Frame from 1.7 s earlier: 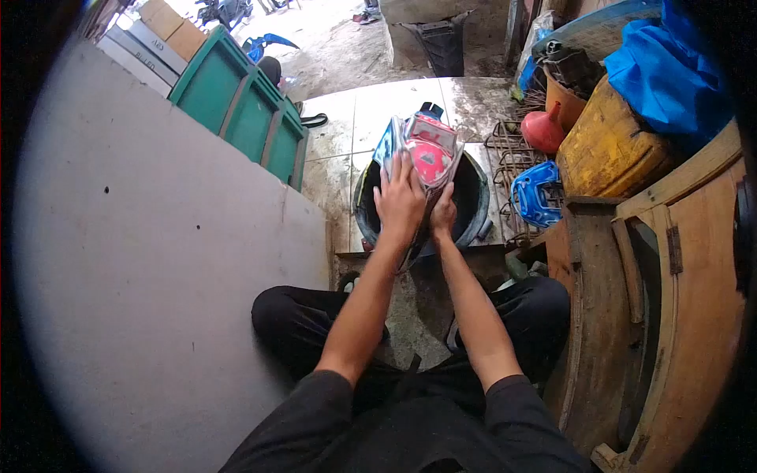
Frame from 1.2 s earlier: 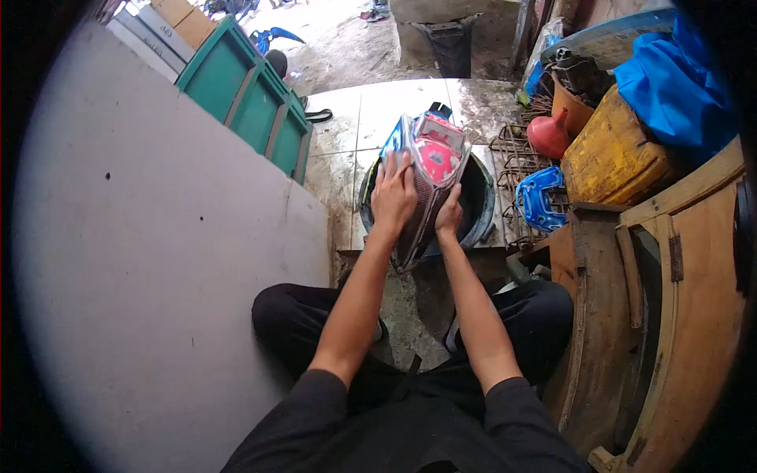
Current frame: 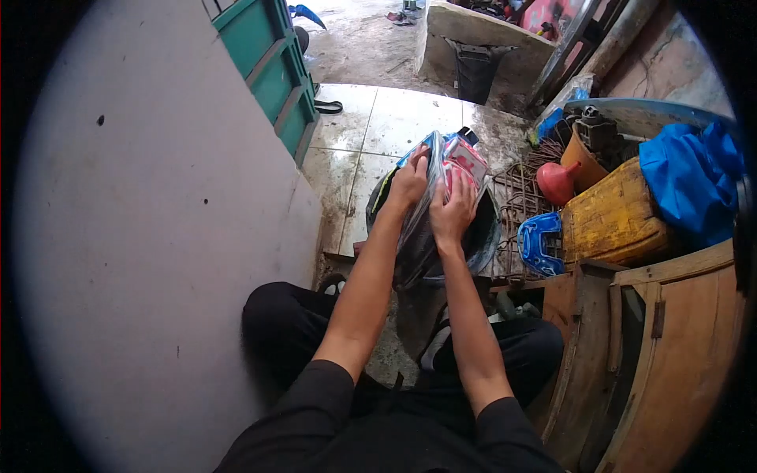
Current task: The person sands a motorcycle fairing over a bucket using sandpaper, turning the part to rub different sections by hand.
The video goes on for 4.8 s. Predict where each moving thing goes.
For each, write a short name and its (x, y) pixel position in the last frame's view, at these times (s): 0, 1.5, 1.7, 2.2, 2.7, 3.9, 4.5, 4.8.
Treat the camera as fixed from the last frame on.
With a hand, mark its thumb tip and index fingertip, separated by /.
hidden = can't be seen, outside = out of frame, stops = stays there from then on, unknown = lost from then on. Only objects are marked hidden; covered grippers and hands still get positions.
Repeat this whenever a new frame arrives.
pink and blue motorcycle fairing: (434, 193) (424, 201) (421, 201) (423, 199) stops
small grey sandpaper piece: hidden (398, 216) (392, 235) (398, 205) (390, 223) stops
left hand: (424, 158)/(425, 149) (408, 223)/(400, 207) (400, 238)/(398, 224) (403, 214)/(402, 204) (400, 223)/(401, 215) (399, 226)/(399, 218) (404, 226)/(402, 218) (407, 223)/(405, 211)

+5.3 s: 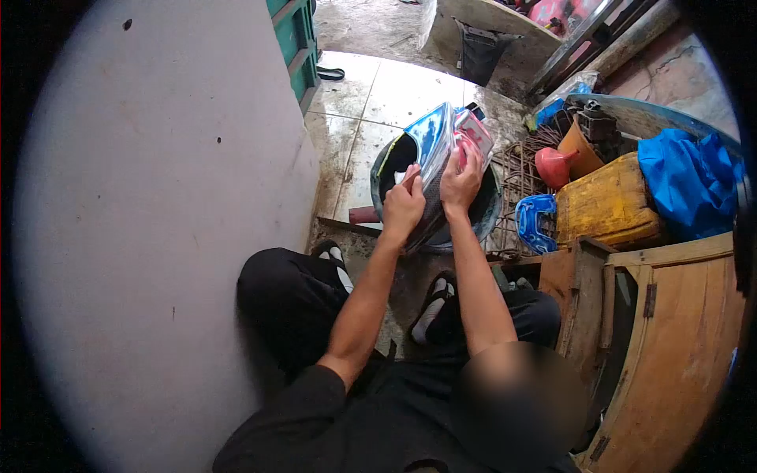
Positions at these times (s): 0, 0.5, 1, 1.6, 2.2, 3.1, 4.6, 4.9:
small grey sandpaper piece: (402, 179) (401, 177) (408, 179) (401, 177) (404, 178) (403, 173) (422, 169) (418, 180)
left hand: (418, 180)/(416, 169) (419, 174)/(415, 165) (429, 182)/(421, 167) (420, 175)/(412, 161) (423, 180)/(415, 165) (417, 171)/(413, 159) (433, 179)/(434, 164) (428, 188)/(428, 173)

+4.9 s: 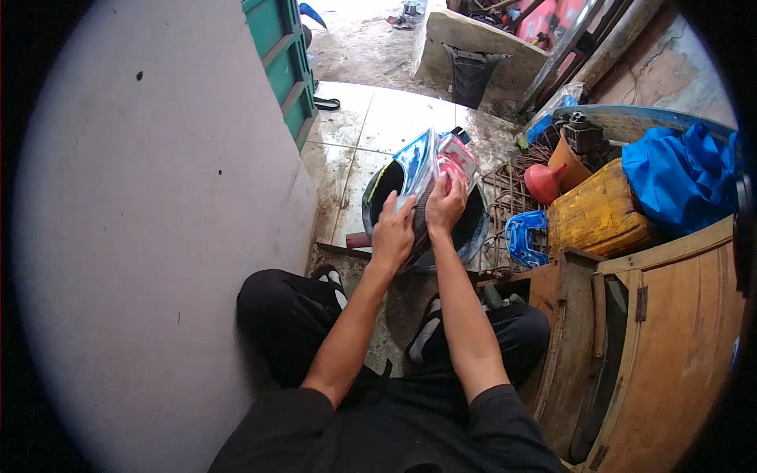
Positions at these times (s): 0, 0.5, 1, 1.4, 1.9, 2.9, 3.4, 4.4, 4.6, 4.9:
small grey sandpaper piece: (402, 205) (397, 211) (393, 219) (395, 212) (397, 211) (392, 215) (388, 224) (393, 218) (386, 256) (386, 220)
left hand: (412, 211)/(412, 198) (408, 218)/(409, 202) (404, 226)/(404, 212) (404, 224)/(406, 209) (407, 222)/(409, 207) (403, 228)/(403, 210) (400, 236)/(398, 216) (416, 230)/(410, 206) (406, 272)/(400, 248) (408, 228)/(398, 206)

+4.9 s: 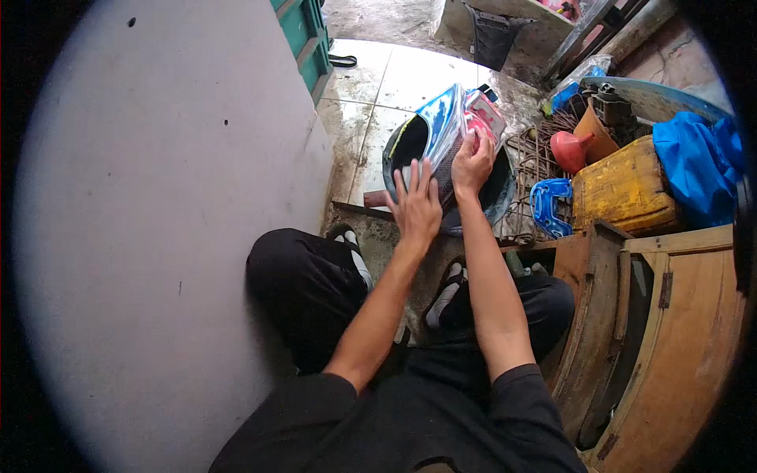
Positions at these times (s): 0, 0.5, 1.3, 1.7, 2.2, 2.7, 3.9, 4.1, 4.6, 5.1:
small grey sandpaper piece: (409, 176) (400, 188) (398, 206) (396, 189) (399, 198) (403, 202) (423, 168) (420, 202) (422, 183) (432, 156)
left hand: (433, 185)/(423, 161) (424, 193)/(413, 169) (421, 216)/(412, 192) (420, 195)/(413, 172) (421, 206)/(412, 180) (429, 210)/(419, 183) (449, 182)/(441, 155) (443, 217)/(438, 188) (445, 199)/(440, 171) (457, 171)/(449, 144)
right hand: (473, 132)/(477, 129) (472, 132)/(478, 127) (473, 131)/(477, 128) (473, 132)/(477, 128) (473, 131)/(478, 127) (473, 132)/(477, 128) (470, 130)/(477, 126) (463, 132)/(478, 126) (460, 141)/(477, 127) (458, 142)/(473, 126)

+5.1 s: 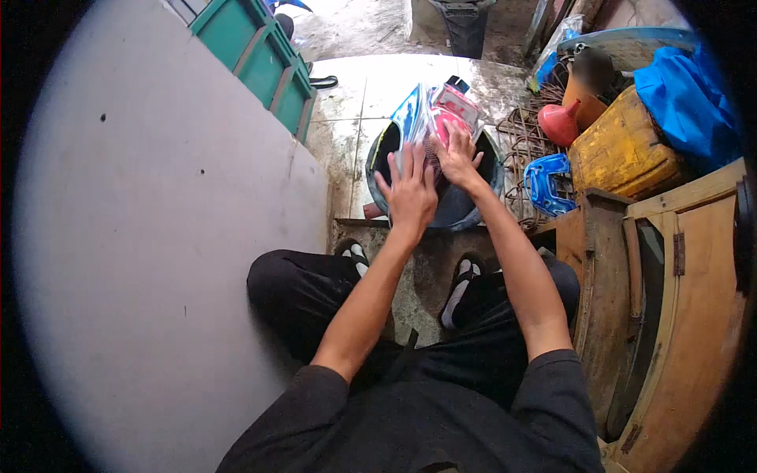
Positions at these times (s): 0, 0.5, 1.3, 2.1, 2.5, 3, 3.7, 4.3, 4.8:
small grey sandpaper piece: (402, 160) (396, 160) (389, 201) (384, 176) (393, 149) (390, 155) (399, 196) (397, 207) (386, 193)
left hand: (430, 169)/(417, 145) (424, 169)/(413, 145) (417, 209)/(405, 184) (412, 181)/(398, 161) (417, 155)/(405, 134) (404, 149)/(398, 137) (425, 208)/(416, 182) (423, 214)/(412, 189) (412, 197)/(399, 175)

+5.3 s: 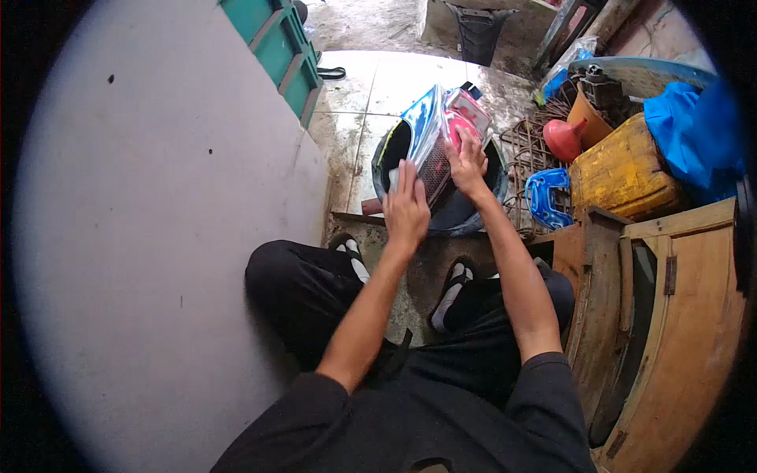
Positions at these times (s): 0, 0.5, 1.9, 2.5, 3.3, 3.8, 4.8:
small grey sandpaper piece: (396, 177) (403, 152) (404, 198) (394, 192) (390, 173) (406, 159) (420, 162)
left hand: (422, 183)/(412, 162) (428, 151)/(418, 133) (430, 205)/(418, 180) (423, 199)/(412, 173) (420, 176)/(403, 153) (435, 172)/(419, 145) (440, 174)/(440, 149)

